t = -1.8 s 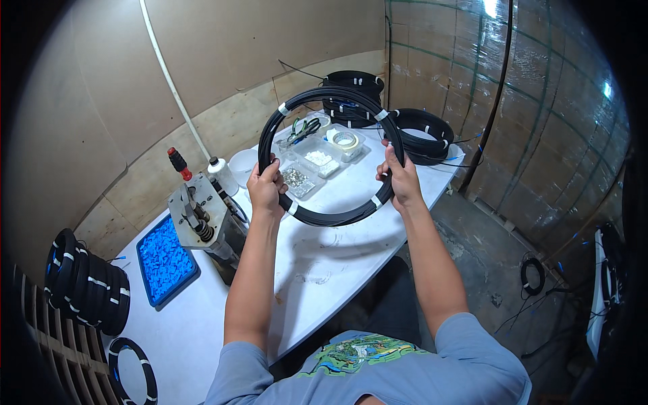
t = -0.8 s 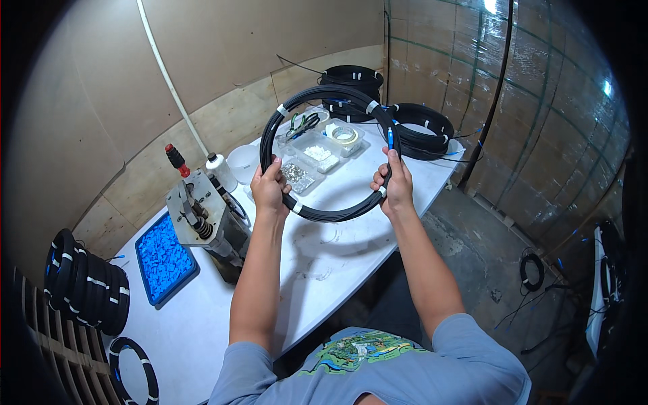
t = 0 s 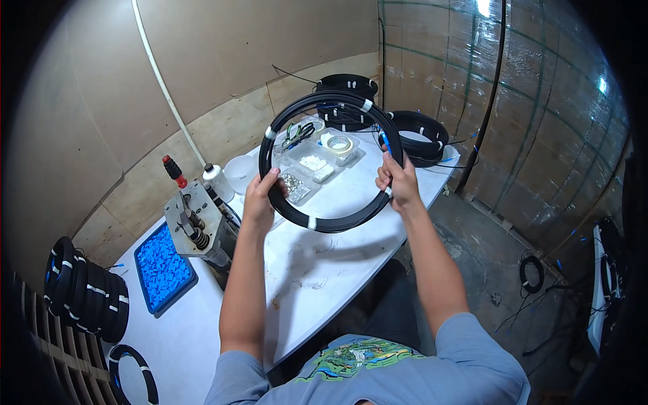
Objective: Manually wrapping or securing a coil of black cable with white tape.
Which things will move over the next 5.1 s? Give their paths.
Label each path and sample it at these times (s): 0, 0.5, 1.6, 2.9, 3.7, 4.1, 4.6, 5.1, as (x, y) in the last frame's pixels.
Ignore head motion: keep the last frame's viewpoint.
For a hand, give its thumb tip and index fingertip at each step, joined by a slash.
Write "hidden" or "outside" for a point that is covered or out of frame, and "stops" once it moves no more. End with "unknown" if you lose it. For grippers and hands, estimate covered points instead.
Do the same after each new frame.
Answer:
black cable coil with white tape bands and blue connectors: (331, 161) (333, 189) (323, 170) (334, 177) (330, 169) (330, 171) (341, 179) (335, 177)
left hand: (275, 167)/(278, 170) (288, 173)/(282, 164) (276, 168)/(270, 172) (282, 178)/(276, 176) (280, 172)/(274, 174) (279, 161)/(276, 173) (281, 162)/(286, 166) (283, 173)/(280, 167)
right hand: (385, 153)/(381, 150) (370, 146)/(364, 145) (375, 154)/(376, 151) (373, 145)/(367, 123) (381, 157)/(384, 154) (381, 160)/(384, 157) (384, 147)/(382, 134) (374, 126)/(366, 120)

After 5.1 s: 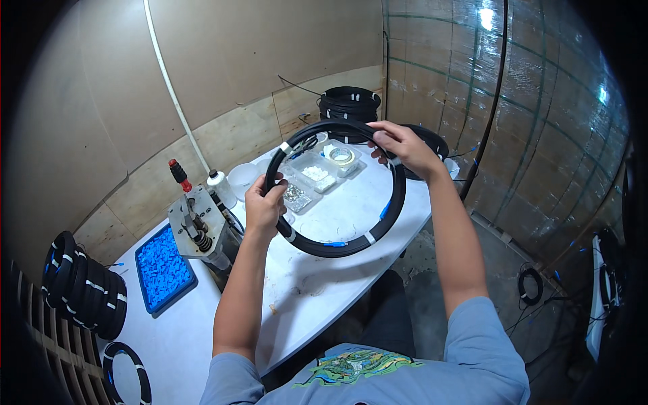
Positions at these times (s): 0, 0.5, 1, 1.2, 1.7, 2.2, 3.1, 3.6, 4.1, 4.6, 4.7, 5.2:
black cable coil with white tape bands and blue connectors: (335, 188) (322, 177) (324, 178) (328, 179) (336, 185) (343, 201) (334, 183) (336, 184) (341, 200) (335, 187) (329, 178) (331, 181)
left hand: (285, 183)/(282, 178) (272, 182)/(270, 180) (274, 180)/(273, 180) (277, 181)/(275, 181) (289, 178)/(286, 179) (294, 188)/(291, 193) (284, 180)/(282, 187) (286, 184)/(282, 192) (308, 169)/(298, 169) (285, 175)/(283, 176) (280, 173)/(276, 178) (284, 177)/(277, 184)
right hand: (373, 140)/(366, 134) (385, 154)/(376, 163) (375, 159)/(376, 165) (379, 158)/(378, 164) (386, 158)/(379, 156) (385, 160)/(382, 150) (394, 165)/(390, 165) (387, 167)/(387, 165) (384, 161)/(379, 146) (389, 163)/(397, 144) (386, 173)/(397, 156) (384, 169)/(381, 166)

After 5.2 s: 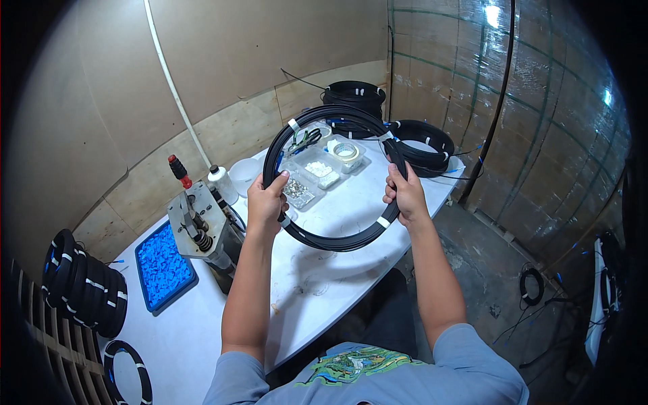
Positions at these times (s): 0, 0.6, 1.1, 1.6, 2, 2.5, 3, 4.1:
black cable coil with white tape bands and blue connectors: (335, 177) (339, 180) (350, 194) (343, 182) (337, 169) (335, 175) stops
left hand: (287, 172)/(279, 180) (290, 182)/(287, 182) (309, 173)/(297, 170) (293, 170)/(287, 172) (277, 162)/(275, 173) (278, 167)/(276, 180) (281, 175)/(282, 184) (284, 174)/(277, 183)
right hand: (390, 165)/(387, 163) (390, 175)/(389, 158) (391, 165)/(387, 146) (388, 156)/(386, 140) (397, 156)/(393, 155) (394, 156)/(392, 148) (391, 159)/(393, 142) (406, 145)/(391, 147)

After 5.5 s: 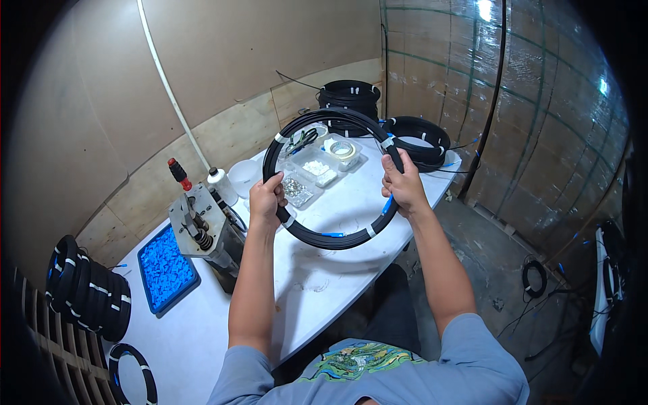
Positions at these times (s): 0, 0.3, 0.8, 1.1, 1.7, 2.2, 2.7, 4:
black cable coil with white tape bands and blue connectors: (333, 178) (338, 185) (350, 203) (333, 179) (326, 169) (333, 171) (330, 174) (328, 178)
left hand: (281, 172)/(275, 182) (290, 171)/(289, 175) (308, 183)/(303, 186) (282, 172)/(279, 174) (274, 175)/(269, 186) (271, 172)/(269, 159) (277, 184)/(275, 198) (282, 171)/(278, 181)
right hand: (383, 154)/(382, 156) (390, 153)/(386, 153) (363, 156)/(367, 156) (392, 142)/(379, 150) (387, 162)/(376, 168) (402, 151)/(399, 147) (388, 163)/(382, 167) (390, 148)/(382, 158)

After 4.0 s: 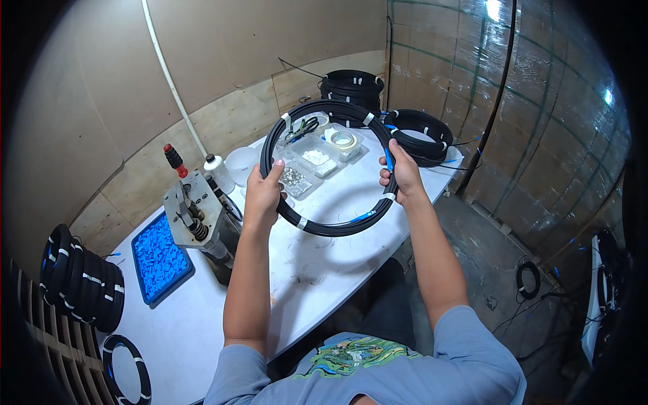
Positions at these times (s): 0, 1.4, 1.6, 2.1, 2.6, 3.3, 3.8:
left hand: (282, 159)/(278, 169) (288, 161)/(284, 157) (278, 158)/(275, 158) (280, 161)/(278, 162) (294, 165)/(284, 168) (274, 162)/(271, 175) (281, 166)/(278, 175)
right hand: (394, 140)/(386, 150) (395, 140)/(380, 136) (389, 154)/(387, 144) (387, 159)/(389, 149) (394, 153)/(390, 150) (388, 146)/(384, 147) (388, 157)/(391, 151)

